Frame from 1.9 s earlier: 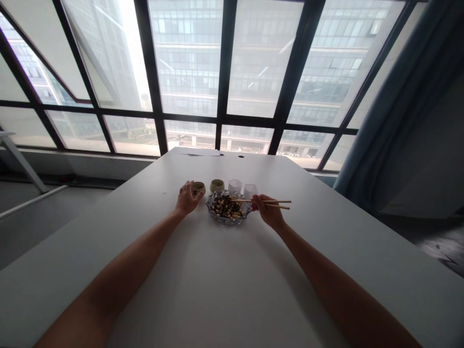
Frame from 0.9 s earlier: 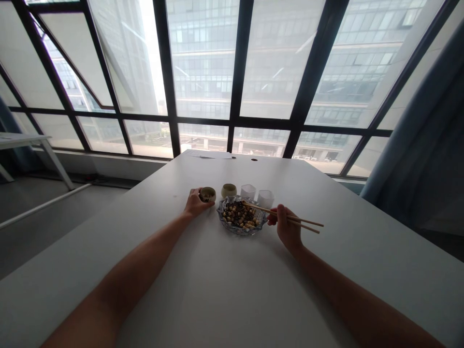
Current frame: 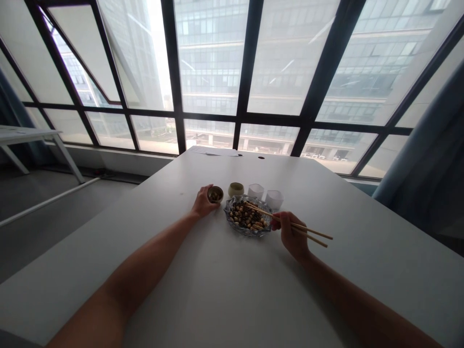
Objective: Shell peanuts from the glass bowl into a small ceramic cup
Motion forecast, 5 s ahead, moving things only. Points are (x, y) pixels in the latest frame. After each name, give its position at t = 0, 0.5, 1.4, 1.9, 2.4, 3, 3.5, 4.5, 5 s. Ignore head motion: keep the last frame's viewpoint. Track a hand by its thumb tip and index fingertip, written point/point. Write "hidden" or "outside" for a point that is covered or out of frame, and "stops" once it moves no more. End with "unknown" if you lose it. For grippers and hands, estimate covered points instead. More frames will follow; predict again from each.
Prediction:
pair of wooden chopsticks: (289, 222) (255, 195) (282, 186) (279, 190) (284, 188) (283, 188) (279, 184) (272, 189) (266, 193)
right hand: (282, 212)/(274, 218) (245, 183)/(241, 193) (270, 175)/(276, 191) (264, 187)/(272, 197) (269, 181)/(274, 194) (270, 180)/(272, 193) (272, 169)/(265, 183) (261, 177)/(258, 192) (251, 187)/(256, 200)

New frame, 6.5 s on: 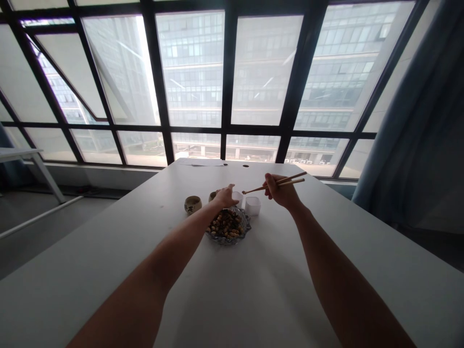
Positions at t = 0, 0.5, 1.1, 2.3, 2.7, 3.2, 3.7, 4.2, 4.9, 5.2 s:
pair of wooden chopsticks: (276, 184) (276, 185) (266, 188) (256, 196) (252, 197) (254, 197) (257, 196) (259, 193) (255, 194) (252, 197)
left hand: (238, 202)/(235, 184) (235, 198)/(238, 180) (239, 201)/(238, 188) (199, 206)/(189, 194) (200, 206)/(191, 195) (200, 206)/(191, 195) stops
right hand: (265, 174)/(264, 188) (266, 173)/(264, 186) (255, 177)/(257, 193) (247, 186)/(248, 199) (241, 190)/(244, 202) (241, 190)/(245, 202) (241, 192)/(248, 203) (248, 184)/(250, 196) (241, 186)/(247, 199) (237, 192)/(245, 204)

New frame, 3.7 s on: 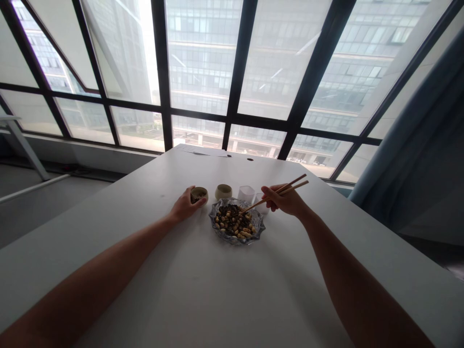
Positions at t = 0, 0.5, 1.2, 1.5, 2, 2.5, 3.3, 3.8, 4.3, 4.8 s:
pair of wooden chopsticks: (276, 194) (279, 191) (275, 191) (272, 194) (281, 182) (247, 184) (255, 207) (264, 201) (278, 223) (285, 211)
left hand: (205, 198)/(196, 186) (205, 199)/(196, 186) (205, 198)/(196, 186) (206, 202)/(197, 186) (203, 204)/(198, 185) (205, 204)/(200, 185) (205, 206)/(201, 186) (205, 204)/(198, 185) (204, 200)/(193, 185) (228, 194)/(225, 176)
right hand: (261, 188)/(263, 201) (269, 179)/(267, 193) (262, 181)/(263, 196) (256, 188)/(260, 201) (275, 167)/(269, 183) (239, 171)/(234, 186) (240, 198)/(243, 211) (260, 187)/(254, 201) (263, 214)/(261, 217) (286, 196)/(273, 207)

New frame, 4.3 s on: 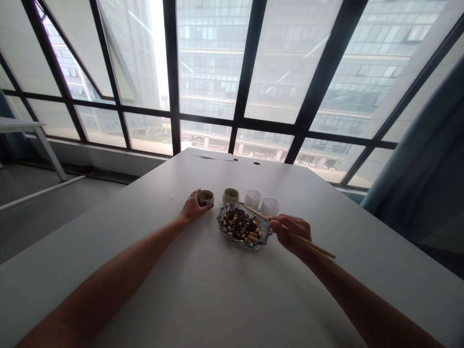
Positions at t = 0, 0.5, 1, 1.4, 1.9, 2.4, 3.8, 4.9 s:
pair of wooden chopsticks: (286, 230) (292, 218) (298, 220) (271, 213) (277, 203) (277, 214) (262, 201) (285, 213)
left hand: (211, 204)/(201, 189) (235, 198)/(232, 181) (232, 202)/(235, 184) (233, 199)/(238, 182) (234, 199)/(237, 183) (232, 196)/(228, 183) (209, 204)/(202, 191) (209, 207)/(202, 192)
right hand: (270, 221)/(268, 223) (293, 203)/(280, 213) (292, 207)/(280, 215) (256, 204)/(253, 209) (264, 194)/(263, 206) (263, 205)/(266, 219) (250, 194)/(249, 202) (281, 199)/(275, 211)

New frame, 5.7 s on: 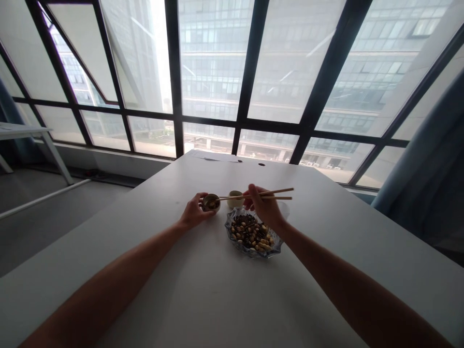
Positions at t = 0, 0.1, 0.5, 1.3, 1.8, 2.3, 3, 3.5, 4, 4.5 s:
pair of wooden chopsticks: (255, 196) (275, 198) (297, 218) (305, 205) (333, 206) (378, 197) (348, 200) (349, 198) (294, 215) (302, 221)
small translucent plastic cup: (281, 210) (281, 210) (281, 210) (281, 210) (281, 210) (281, 210) (292, 208) (280, 212) stops
left hand: (216, 210)/(209, 194) (216, 210)/(209, 194) (216, 209)/(207, 194) (216, 208)/(207, 194) (216, 203)/(205, 190) (281, 216)/(282, 194) (289, 217)/(296, 190) (260, 197)/(261, 184) (219, 201)/(208, 187) (218, 202)/(206, 189)
right hand: (249, 183)/(244, 197) (271, 183)/(260, 199) (277, 211)/(279, 226) (298, 187)/(292, 203) (319, 191)/(309, 202) (377, 178)/(359, 192) (340, 188)/(328, 201) (343, 181)/(324, 199) (284, 204)/(280, 216) (295, 207)/(288, 220)

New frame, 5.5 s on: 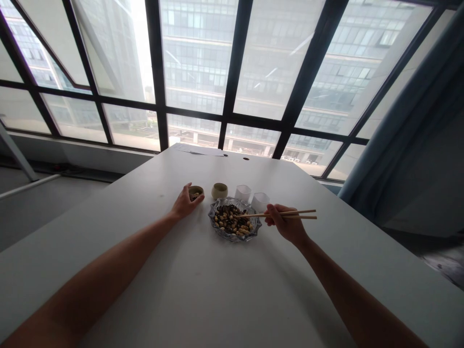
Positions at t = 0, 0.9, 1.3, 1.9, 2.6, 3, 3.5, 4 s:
pair of wooden chopsticks: (276, 215) (302, 206) (284, 210) (273, 211) (304, 203) (283, 205) (258, 206) (267, 204)
right hand: (268, 205)/(265, 216) (296, 192)/(288, 201) (273, 198)/(269, 209) (265, 202)/(262, 212) (296, 190)/(289, 198) (277, 192)/(271, 203) (248, 199)/(248, 211) (257, 193)/(254, 204)

